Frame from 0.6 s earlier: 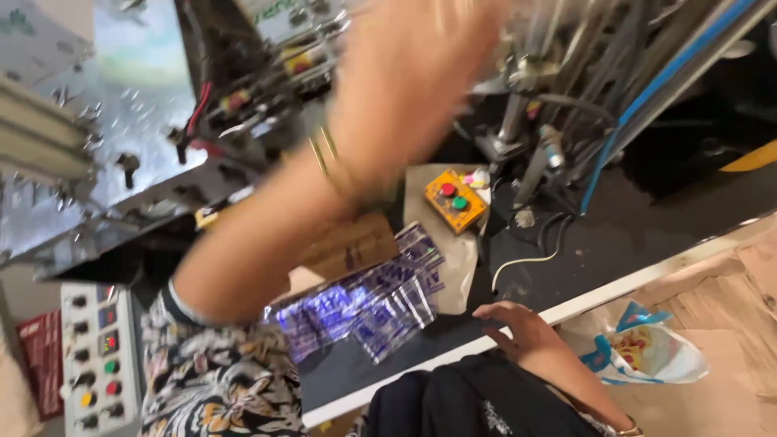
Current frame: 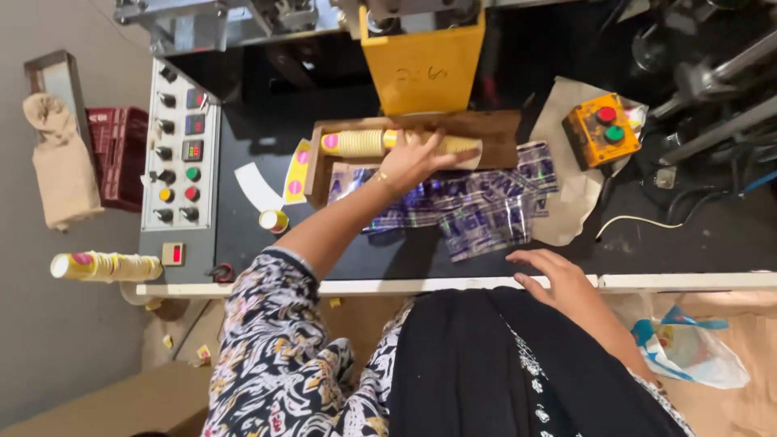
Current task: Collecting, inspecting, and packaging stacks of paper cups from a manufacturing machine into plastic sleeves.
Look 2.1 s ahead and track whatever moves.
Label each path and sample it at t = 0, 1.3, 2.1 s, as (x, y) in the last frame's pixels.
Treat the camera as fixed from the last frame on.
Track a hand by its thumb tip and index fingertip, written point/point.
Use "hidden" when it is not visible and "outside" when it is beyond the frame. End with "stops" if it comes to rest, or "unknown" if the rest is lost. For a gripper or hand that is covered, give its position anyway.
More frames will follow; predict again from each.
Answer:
stack of yellow paper cups: (401, 146) (387, 135) (387, 135)
left hand: (433, 157)/(474, 150) (412, 218)/(416, 201) (271, 226)/(259, 204)
right hand: (516, 278)/(513, 257) (493, 232)/(481, 203) (488, 236)/(487, 195)

